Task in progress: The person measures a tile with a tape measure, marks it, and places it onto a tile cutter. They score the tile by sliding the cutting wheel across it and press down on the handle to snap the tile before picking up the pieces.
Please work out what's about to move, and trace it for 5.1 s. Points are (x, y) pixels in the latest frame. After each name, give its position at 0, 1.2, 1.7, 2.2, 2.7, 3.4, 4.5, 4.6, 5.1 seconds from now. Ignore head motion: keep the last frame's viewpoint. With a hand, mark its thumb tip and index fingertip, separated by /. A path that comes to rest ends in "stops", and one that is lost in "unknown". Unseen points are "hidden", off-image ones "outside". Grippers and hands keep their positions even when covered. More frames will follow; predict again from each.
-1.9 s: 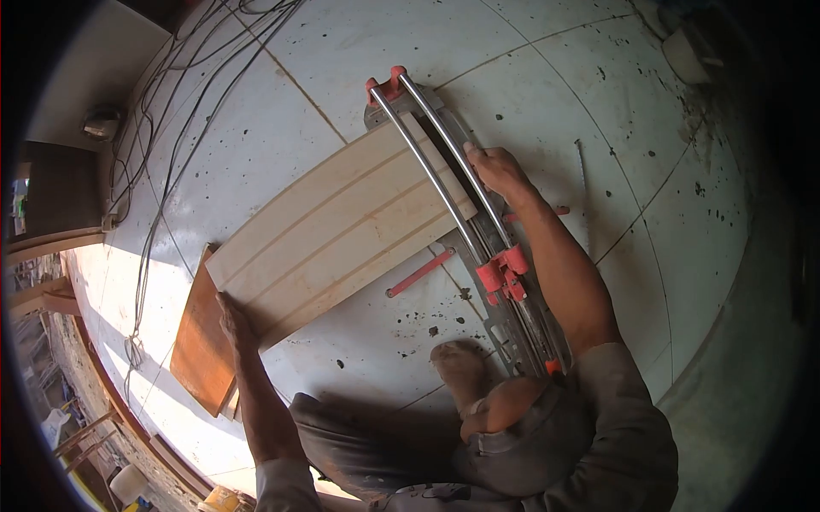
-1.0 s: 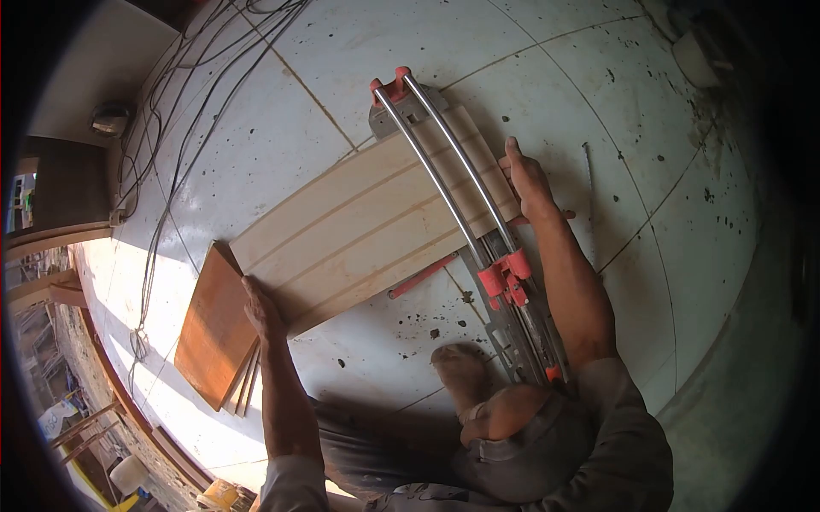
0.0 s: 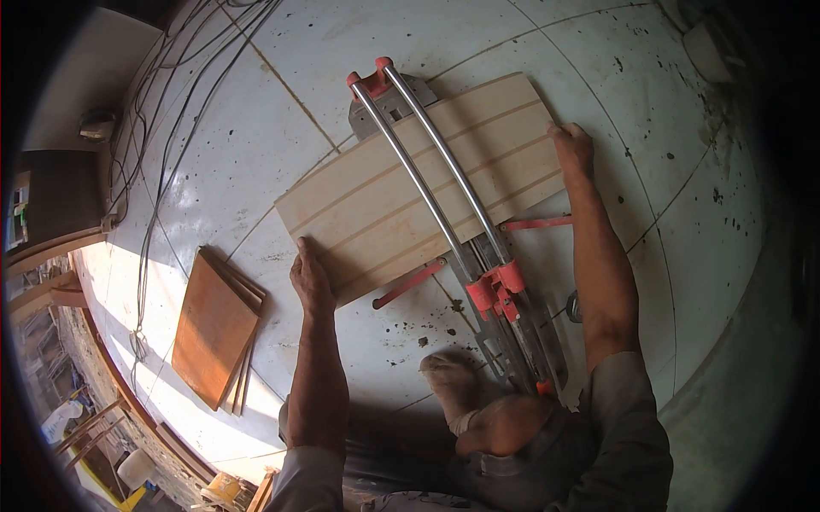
beige striped tile: (420, 187) (435, 194) stops
tile cutter sliding handle with orange grip: (529, 355) (529, 355) (529, 355) (529, 355) (529, 355) (529, 355) (529, 355) (532, 357) (523, 327)
left hand: (297, 241)/(322, 247) (314, 240)/(323, 237) stops
right hand: (549, 126)/(555, 136) (561, 170)/(573, 169) (561, 166)/(570, 163) (565, 164)/(570, 160) (562, 163)/(570, 160) (564, 170)/(569, 164) (525, 448)/(536, 439) (530, 439)/(537, 433) (539, 375)/(544, 379)

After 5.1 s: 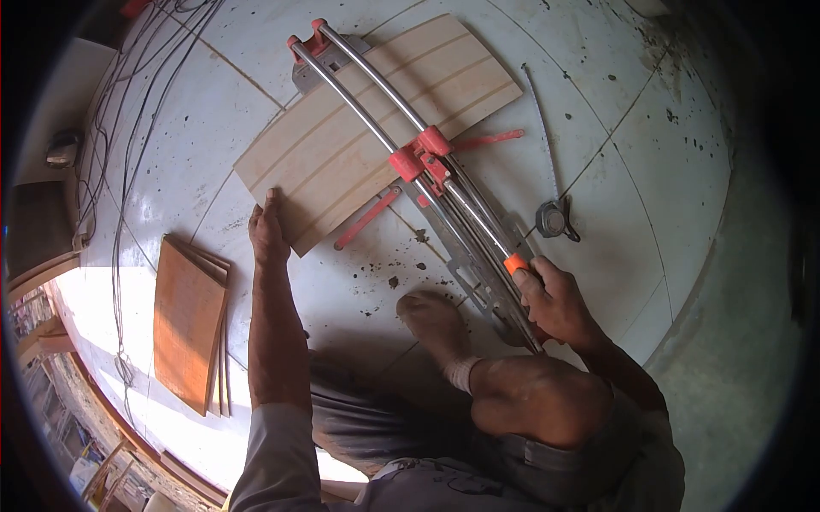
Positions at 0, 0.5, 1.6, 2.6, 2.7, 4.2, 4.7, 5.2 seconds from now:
tile cutter sliding handle with orange grip: (491, 234) (482, 215) (475, 206) (473, 207) (473, 206) (473, 206) (473, 205) (461, 183)
right hand: (520, 275)/(528, 284) (509, 253)/(522, 268) (497, 231)/(504, 262) (498, 240)/(504, 255) (498, 239)/(505, 255) (497, 236)/(504, 254) (498, 236)/(509, 252) (472, 216)/(497, 227)

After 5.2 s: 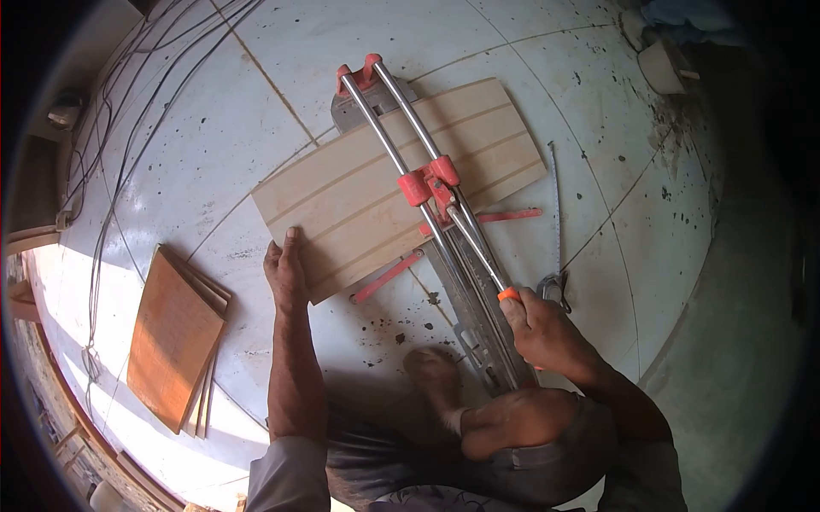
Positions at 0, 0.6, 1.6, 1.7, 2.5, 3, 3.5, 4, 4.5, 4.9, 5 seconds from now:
beige striped tile: (397, 183) (393, 187) (396, 186) (396, 186) (399, 188) (333, 227) (323, 234) (322, 233) (321, 236) (270, 235) (264, 229)
tile cutter sliding handle with orange grip: (489, 262) (425, 150) (427, 153) (428, 155) (427, 153) (424, 140) (426, 144) (506, 300) (518, 353) stops
left hand: (291, 230)/(295, 229) (290, 230)/(297, 234) (291, 229)/(297, 228) (291, 229)/(296, 228) (290, 229)/(296, 228) (277, 251)/(285, 247) (264, 261)/(275, 256) (258, 260)/(274, 254) (251, 259)/(269, 255) (201, 275)/(221, 268) (198, 275)/(218, 267)
right hand: (506, 305)/(519, 312) (434, 168)/(451, 193) (433, 199)/(443, 195) (436, 202)/(445, 198) (434, 198)/(448, 187) (444, 184)/(446, 180) (433, 182)/(457, 186) (513, 345)/(533, 329) (529, 393)/(539, 379) (505, 173)/(509, 179) (503, 171)/(508, 177)

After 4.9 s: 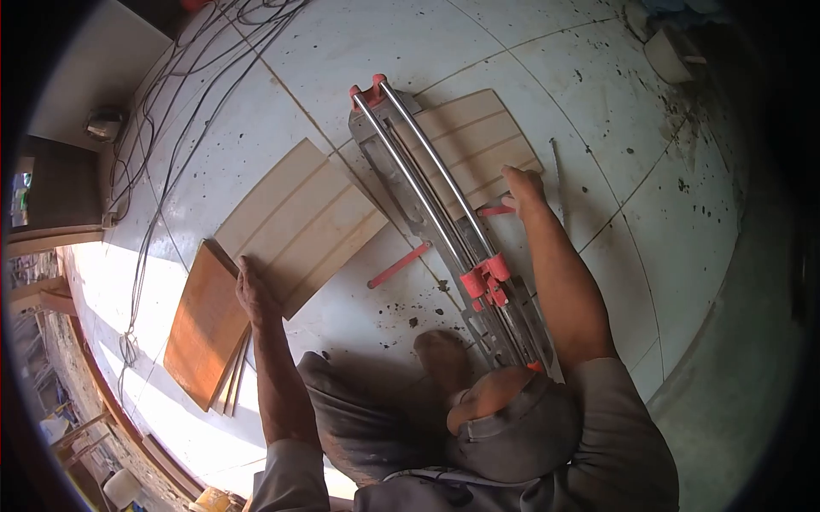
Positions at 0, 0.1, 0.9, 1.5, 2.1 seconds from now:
beige striped tile: (299, 228) (294, 223) (432, 136) (508, 121) (504, 123)
smaller beige striped tile piece: (477, 150) (476, 149) (511, 146) (551, 141) (546, 140)
left hand: (240, 258)/(257, 254) (238, 257)/(255, 253) (347, 159)/(364, 165) (446, 123)/(454, 135) (451, 119)/(456, 131)
right hand: (501, 169)/(509, 175) (501, 167)/(509, 174) (535, 159)/(530, 157) (572, 159)/(567, 152) (564, 153)/(558, 147)

